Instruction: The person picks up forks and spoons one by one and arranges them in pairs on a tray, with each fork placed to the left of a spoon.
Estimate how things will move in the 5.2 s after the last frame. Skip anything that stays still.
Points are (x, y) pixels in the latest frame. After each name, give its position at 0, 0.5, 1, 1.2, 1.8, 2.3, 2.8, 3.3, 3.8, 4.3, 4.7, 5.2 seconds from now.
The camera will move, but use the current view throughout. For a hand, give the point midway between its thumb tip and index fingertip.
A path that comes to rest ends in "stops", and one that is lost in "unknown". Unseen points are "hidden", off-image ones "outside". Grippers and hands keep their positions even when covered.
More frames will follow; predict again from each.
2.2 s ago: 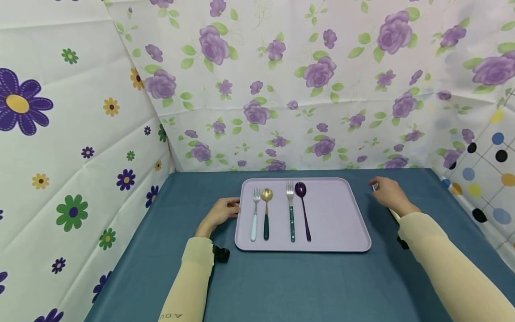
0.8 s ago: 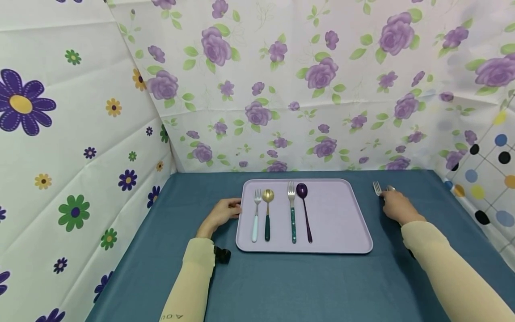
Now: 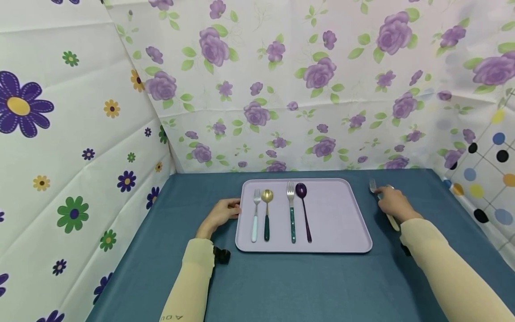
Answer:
fork with pale yellow handle: (384, 205) (374, 203) (365, 201) (361, 201) (350, 202) (341, 205) (335, 206) (330, 209) (328, 211) stops
right hand: (373, 195) (365, 193) (355, 192) (351, 192) (341, 193) (331, 197) (327, 198) (323, 202) (322, 205) (321, 206) (322, 207) (337, 194)

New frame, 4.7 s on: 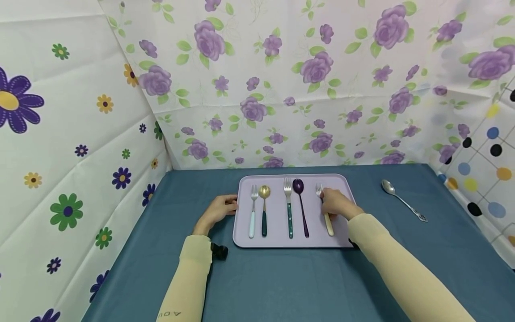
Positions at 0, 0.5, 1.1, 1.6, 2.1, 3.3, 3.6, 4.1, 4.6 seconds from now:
right hand: (319, 203) (334, 189) (352, 189) (369, 189) (383, 189) (390, 196) (388, 195) stops

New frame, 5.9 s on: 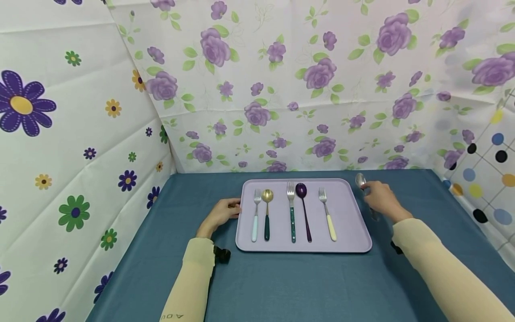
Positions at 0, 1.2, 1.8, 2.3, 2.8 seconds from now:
silver spoon: (368, 197) (343, 208) (340, 211) (340, 213) (339, 215)
right hand: (359, 191) (336, 203) (334, 205) stops

